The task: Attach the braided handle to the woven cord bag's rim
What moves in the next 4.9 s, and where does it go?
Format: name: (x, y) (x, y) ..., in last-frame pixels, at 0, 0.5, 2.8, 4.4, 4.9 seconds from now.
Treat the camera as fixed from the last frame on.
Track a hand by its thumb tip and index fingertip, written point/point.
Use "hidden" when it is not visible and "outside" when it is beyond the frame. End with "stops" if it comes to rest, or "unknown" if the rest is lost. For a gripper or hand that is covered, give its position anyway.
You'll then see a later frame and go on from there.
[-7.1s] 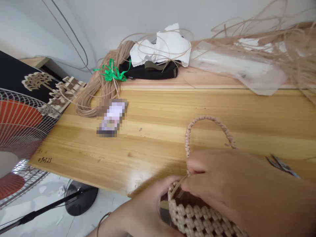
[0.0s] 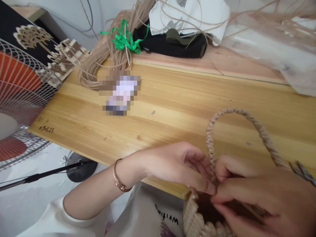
woven beige cord bag with braided handle: (210, 224) (210, 227) (216, 231) stops
left hand: (218, 199)/(215, 186) (214, 195)/(224, 194) (211, 197)/(239, 201) (202, 203)/(222, 208) (202, 202)/(229, 208)

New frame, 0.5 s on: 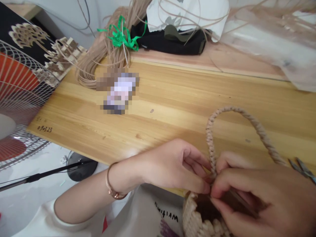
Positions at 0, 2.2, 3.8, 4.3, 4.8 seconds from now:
woven beige cord bag with braided handle: (208, 224) (215, 228) (213, 227) stops
left hand: (212, 193)/(223, 191) (209, 195)/(237, 198) (200, 201)/(220, 206) (200, 200)/(228, 205) (200, 198)/(227, 202)

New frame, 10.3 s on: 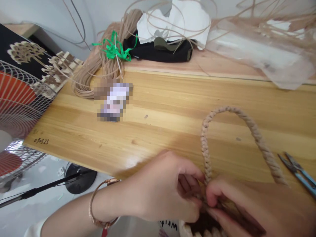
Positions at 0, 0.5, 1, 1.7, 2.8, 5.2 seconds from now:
woven beige cord bag with braided handle: (205, 230) (207, 232) (206, 233) (207, 232) (202, 229) (201, 218)
left hand: (193, 210)/(208, 213) (195, 210)/(211, 214) (194, 210)/(209, 209) (191, 209)/(210, 216) (197, 207)/(210, 212) (197, 193)/(205, 180)

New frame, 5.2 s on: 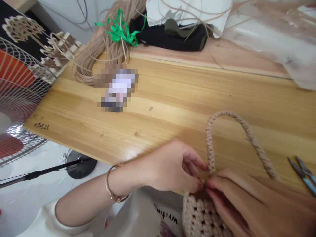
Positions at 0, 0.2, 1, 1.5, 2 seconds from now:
woven beige cord bag with braided handle: (205, 216) (205, 216) (209, 217) (211, 218) (209, 223)
left hand: (203, 191)/(211, 178) (205, 191)/(211, 178) (200, 189)/(212, 187) (199, 189)/(215, 191) (197, 195)/(216, 193)

